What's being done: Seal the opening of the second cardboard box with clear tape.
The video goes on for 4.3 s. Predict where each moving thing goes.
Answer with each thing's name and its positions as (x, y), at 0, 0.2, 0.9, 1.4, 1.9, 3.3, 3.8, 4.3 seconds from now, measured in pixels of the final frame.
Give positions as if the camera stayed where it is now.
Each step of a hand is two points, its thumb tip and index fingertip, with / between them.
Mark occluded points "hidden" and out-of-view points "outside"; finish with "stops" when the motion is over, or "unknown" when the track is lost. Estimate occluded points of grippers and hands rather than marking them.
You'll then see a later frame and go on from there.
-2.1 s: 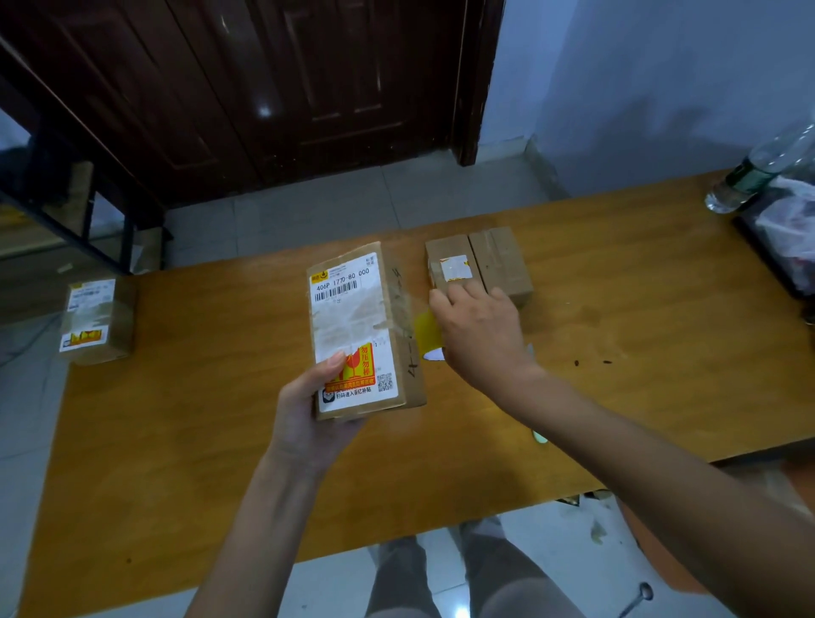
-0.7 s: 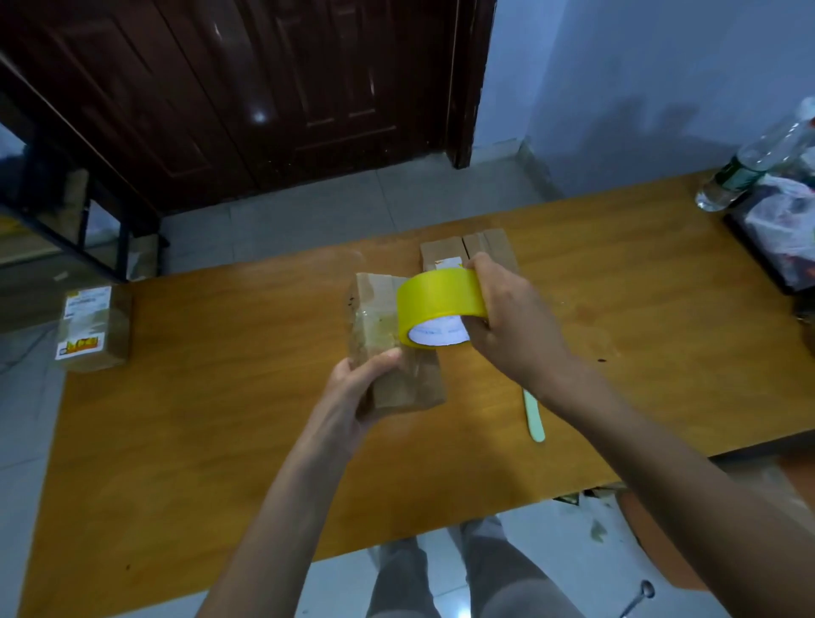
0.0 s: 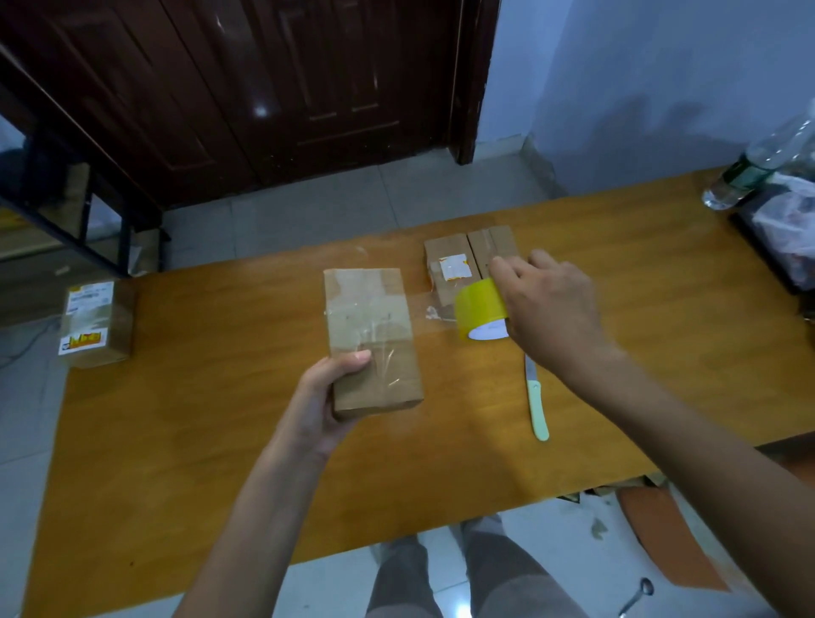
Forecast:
cardboard box with barcode label and red-yellow sticker: (372, 342) (371, 343) (380, 323) (404, 324) (408, 334) (372, 325) (376, 319) (398, 309)
yellowish roll of clear tape: (485, 310) (477, 321) (446, 330) (475, 327) (509, 324) (477, 313) (460, 321) hidden
left hand: (371, 362)/(385, 347) (364, 362)/(383, 340) (363, 344)/(400, 313) (386, 338)/(405, 331) (431, 380)/(405, 342) (363, 342)/(381, 323) (374, 345)/(389, 322) (381, 328)/(415, 307)
right hand: (542, 298)/(513, 281) (530, 314)/(501, 294) (487, 323)/(459, 304) (469, 319)/(455, 308) (448, 322)/(443, 293) (530, 304)/(504, 288) (493, 299)/(482, 290) (466, 291)/(453, 276)

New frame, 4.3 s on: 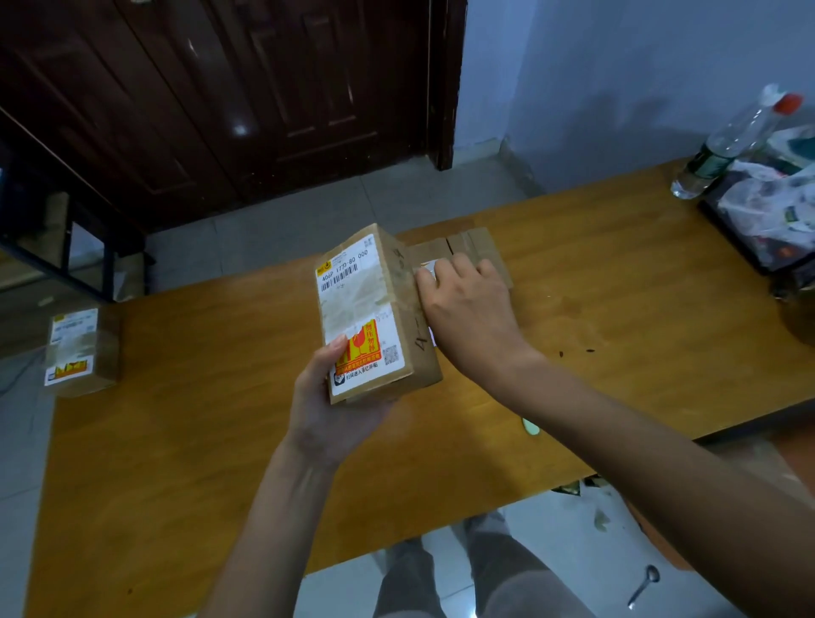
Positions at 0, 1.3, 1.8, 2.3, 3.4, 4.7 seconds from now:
cardboard box with barcode label and red-yellow sticker: (376, 315) (366, 329) (325, 333) (340, 366) (381, 411) (348, 429)
yellowish roll of clear tape: hidden (448, 313) (460, 310) (456, 345) (462, 382) (481, 375)
left hand: (359, 334)/(393, 312) (369, 345)/(357, 339) (311, 350)/(329, 342) (324, 386)/(347, 376) (377, 351)/(368, 343) (350, 370)/(341, 387)
right hand: (443, 293)/(429, 279) (464, 321)/(465, 295) (499, 324)/(480, 304) (486, 351)/(468, 337) (480, 393)/(469, 365) (512, 389)/(493, 359)

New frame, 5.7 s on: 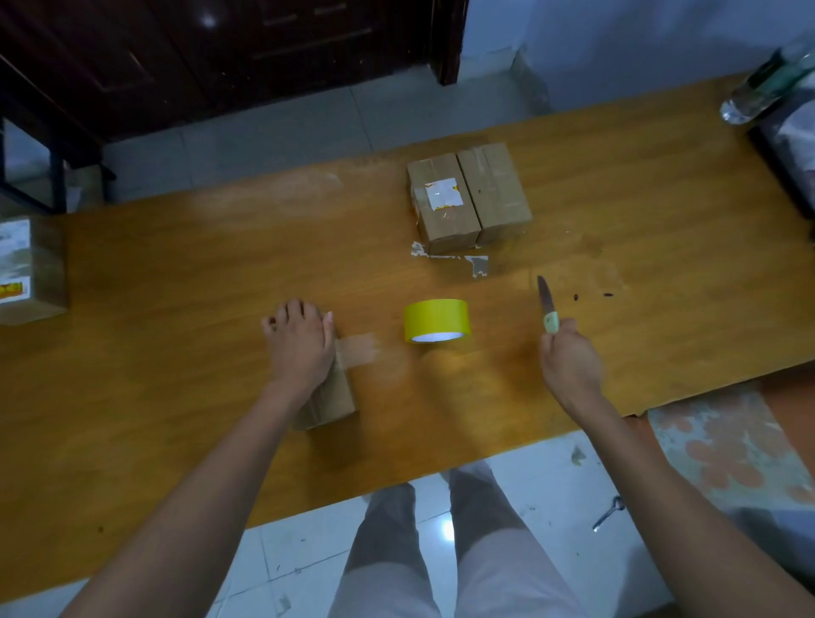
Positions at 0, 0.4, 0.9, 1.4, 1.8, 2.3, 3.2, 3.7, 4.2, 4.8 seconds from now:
cardboard box with barcode label and red-yellow sticker: (325, 377) (327, 372) (328, 372) (329, 372) (328, 371) (328, 372) (326, 373) (322, 372) (297, 327) (345, 271)
knife with pale green handle: (551, 322) (375, 364) (344, 385) (350, 392) (368, 409) (370, 377) (538, 321) (542, 313) (547, 319) (547, 319)
left hand: (324, 316)/(308, 324) (312, 326)/(304, 332) (310, 323)/(305, 332) (311, 323)/(306, 331) (310, 322)/(305, 333) (311, 324)/(304, 331) (310, 324)/(304, 334) (308, 316)/(300, 293) (347, 362)/(253, 330) (393, 310)/(313, 278)
right hand: (553, 334)/(564, 334) (396, 375)/(406, 368) (360, 395)/(371, 385) (361, 402)/(374, 385) (373, 424)/(386, 409) (376, 389)/(390, 378) (540, 328)/(548, 327) (526, 322)/(537, 314) (380, 331)/(380, 290) (352, 310)/(359, 251)

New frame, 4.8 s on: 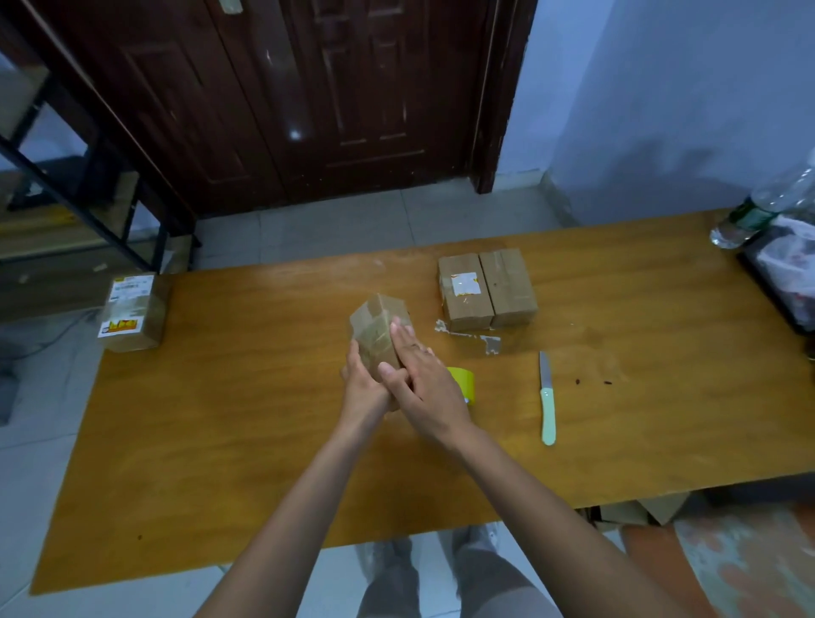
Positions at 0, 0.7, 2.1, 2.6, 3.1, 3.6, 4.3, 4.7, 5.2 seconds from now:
cardboard box with barcode label and red-yellow sticker: (381, 335) (421, 334) (429, 325) (419, 335) (413, 335) (414, 341) (412, 330) (418, 337) (422, 340)
left hand: (413, 370)/(355, 339) (405, 311)/(385, 318) (400, 303)/(404, 318) (399, 309)/(396, 316) (385, 308)/(391, 322) (384, 312)/(388, 330) (404, 317)/(392, 308) (408, 329)/(396, 314) (409, 332)/(399, 316)
right hand: (383, 363)/(393, 322) (415, 320)/(435, 305) (452, 293)/(443, 303) (425, 312)/(441, 303) (427, 309)/(426, 329) (446, 312)/(436, 352) (411, 320)/(424, 328) (433, 321)/(429, 350) (431, 314)/(435, 357)

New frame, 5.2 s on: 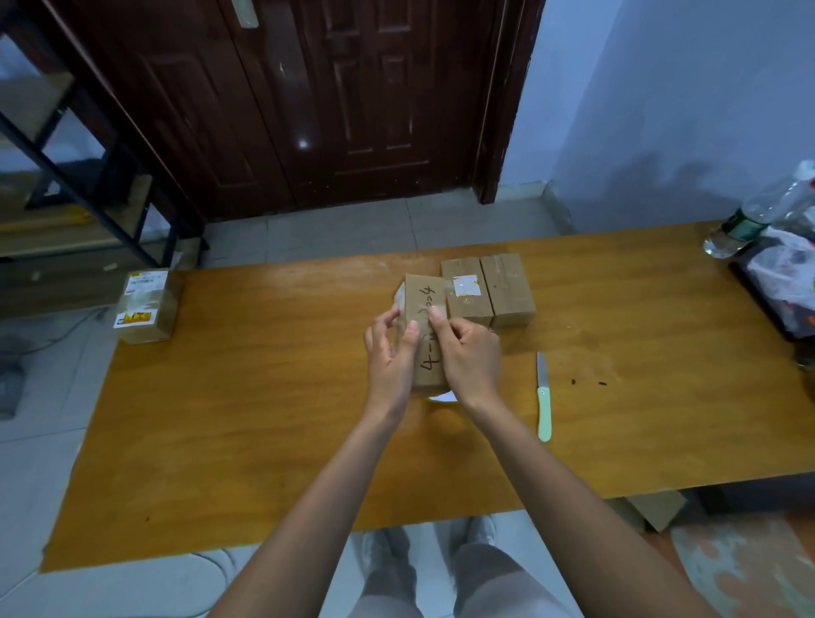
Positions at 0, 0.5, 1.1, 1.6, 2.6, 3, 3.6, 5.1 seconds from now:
cardboard box with barcode label and red-yellow sticker: (424, 331) (424, 316) (421, 317) (412, 321) (463, 372) (394, 361) (113, 390) (191, 294)
left hand: (412, 324)/(403, 309) (405, 301)/(388, 296) (390, 295)/(410, 307) (397, 292)/(396, 318) (442, 364)/(450, 353) (362, 360)/(359, 359) (70, 417)/(91, 407) (137, 307)/(138, 299)
right hand: (433, 307)/(436, 348) (416, 310)/(424, 317) (440, 299)/(430, 341) (420, 297)/(425, 344) (477, 366)/(459, 373) (422, 356)/(426, 345) (150, 385)/(182, 370) (204, 288)/(219, 289)

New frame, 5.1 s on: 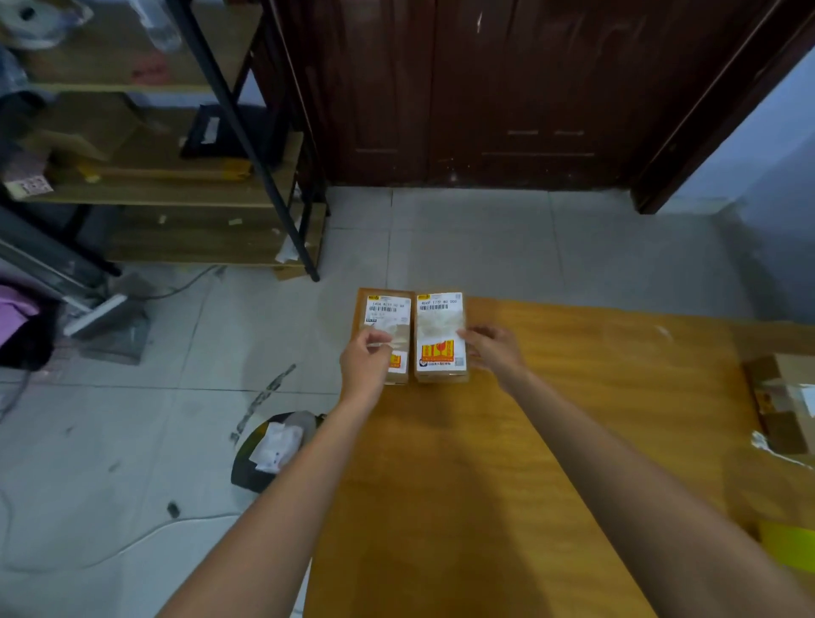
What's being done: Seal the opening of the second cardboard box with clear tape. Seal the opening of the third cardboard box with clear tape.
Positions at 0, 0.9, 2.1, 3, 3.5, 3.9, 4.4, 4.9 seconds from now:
cardboard box with small torn white label: (792, 401) (792, 401) (792, 401) (792, 401) (793, 403) (778, 400) (792, 382) (724, 409)
left hand: (386, 348)/(392, 340) (422, 318)/(429, 313) outside outside (788, 406)/(746, 406) (788, 408)/(761, 406) outside/(784, 392) (756, 431)/(722, 426)
right hand: (459, 332)/(465, 331) (540, 333)/(541, 333) outside outside outside outside outside outside

